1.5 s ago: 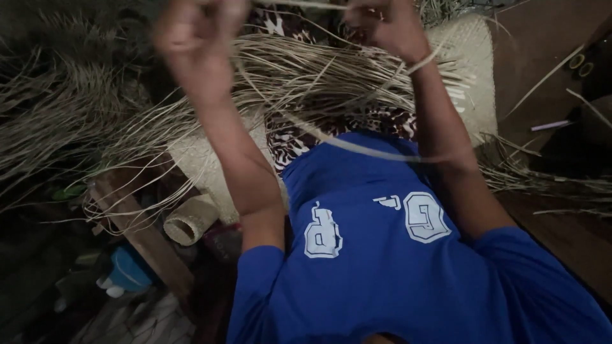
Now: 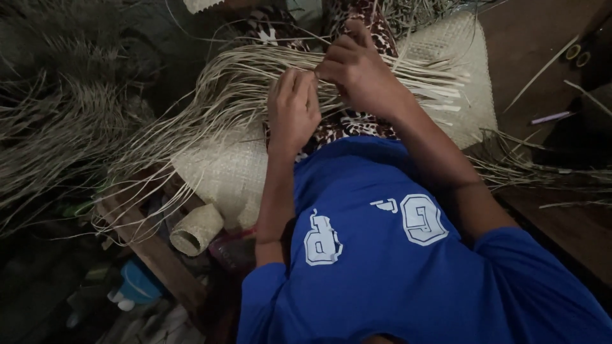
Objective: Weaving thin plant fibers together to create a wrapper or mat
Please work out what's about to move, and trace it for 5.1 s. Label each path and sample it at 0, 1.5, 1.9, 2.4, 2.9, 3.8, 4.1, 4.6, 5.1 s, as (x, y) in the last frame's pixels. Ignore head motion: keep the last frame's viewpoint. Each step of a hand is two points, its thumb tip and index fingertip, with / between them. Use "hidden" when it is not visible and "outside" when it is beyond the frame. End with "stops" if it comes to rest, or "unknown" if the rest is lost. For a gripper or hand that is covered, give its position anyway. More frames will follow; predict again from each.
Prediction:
long pale plant fiber strip: (317, 76) (302, 94) (304, 91) (313, 84) (301, 94) (333, 57) (328, 72) (323, 112) (284, 147)
left hand: (312, 82)/(313, 79) (293, 94)/(303, 102) (296, 125)/(302, 131) (246, 153)/(251, 161) (299, 102)/(299, 94) (330, 75)/(325, 44) (326, 83)/(327, 79) (330, 150)/(340, 147) (266, 262)/(247, 260)
right hand: (337, 72)/(322, 73) (311, 89)/(298, 80) (341, 45)/(325, 35) (407, 3)/outside (323, 94)/(301, 90) (341, 52)/(338, 42) (345, 63)/(328, 58) (333, 52)/(320, 55) (348, 44)/(331, 40)

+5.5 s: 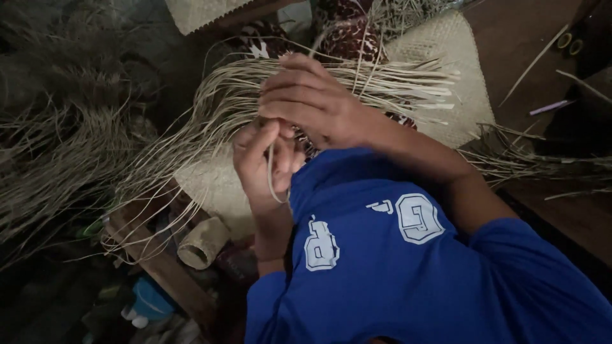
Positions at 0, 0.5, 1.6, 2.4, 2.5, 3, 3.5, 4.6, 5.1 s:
long pale plant fiber strip: (272, 148) (284, 129) (289, 71) (263, 234) (329, 210) (325, 190) (255, 133) (237, 119) (303, 234)
left hand: (270, 128)/(284, 132) (286, 166)/(293, 172) (303, 62)/(295, 60) (255, 99)/(251, 99) (279, 93)/(276, 92) (288, 101)/(294, 98) (224, 165)/(226, 175) (211, 154)/(203, 152) (159, 235)/(155, 251)
right hand: (277, 119)/(260, 105) (313, 54)/(299, 54) (315, 66)/(306, 64) (320, 45)/(304, 38) (316, 52)/(295, 43) (292, 95)/(291, 100) (331, 34)/(321, 31) (321, 34)/(305, 33) (370, 13)/(356, 1)

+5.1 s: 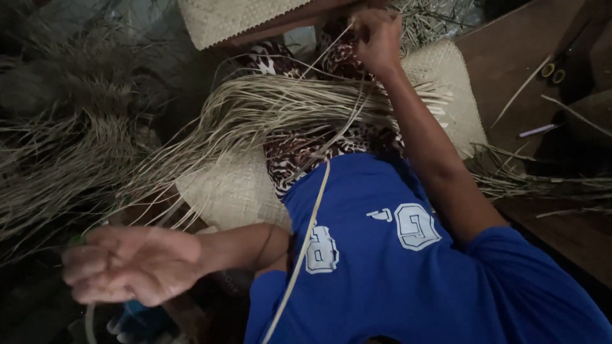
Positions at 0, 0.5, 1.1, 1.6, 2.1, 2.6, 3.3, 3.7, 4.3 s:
long pale plant fiber strip: (304, 244) (333, 285) (242, 143) (268, 231) (319, 272) (313, 277) (298, 268) (301, 260) (298, 259)
left hand: (168, 240)/(163, 256) (278, 143)/(283, 141) (174, 191)/(185, 213) (304, 93)/(300, 84) (299, 92)/(299, 78) (314, 116)/(317, 117) (265, 115)/(271, 108) (284, 93)/(289, 94) (268, 123)/(271, 113)
right hand: (368, 35)/(355, 24) (316, 77)/(301, 84) (329, 65)/(315, 62) (308, 75)/(304, 68) (305, 73)/(303, 67) (304, 58)/(305, 55) (326, 26)/(326, 38) (288, 92)/(278, 77) (320, 38)/(314, 39)

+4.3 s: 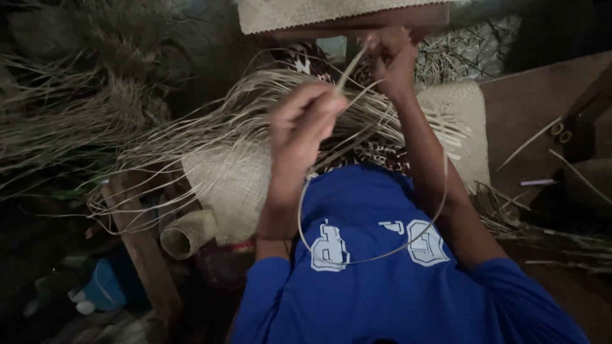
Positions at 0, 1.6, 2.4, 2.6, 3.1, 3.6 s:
long pale plant fiber strip: (311, 248) (330, 90) (334, 86) (338, 82) (339, 80) (346, 76)
left hand: (332, 104)/(339, 95) (313, 114)/(321, 115) (332, 96)/(340, 92) (326, 98)/(335, 107) (331, 87)/(341, 96) (324, 99)/(337, 103)
right hand: (374, 50)/(370, 48) (441, 38)/(437, 47) (340, 87)/(340, 76) (379, 59)/(363, 54) (353, 75)/(347, 65) (375, 57)/(367, 59)

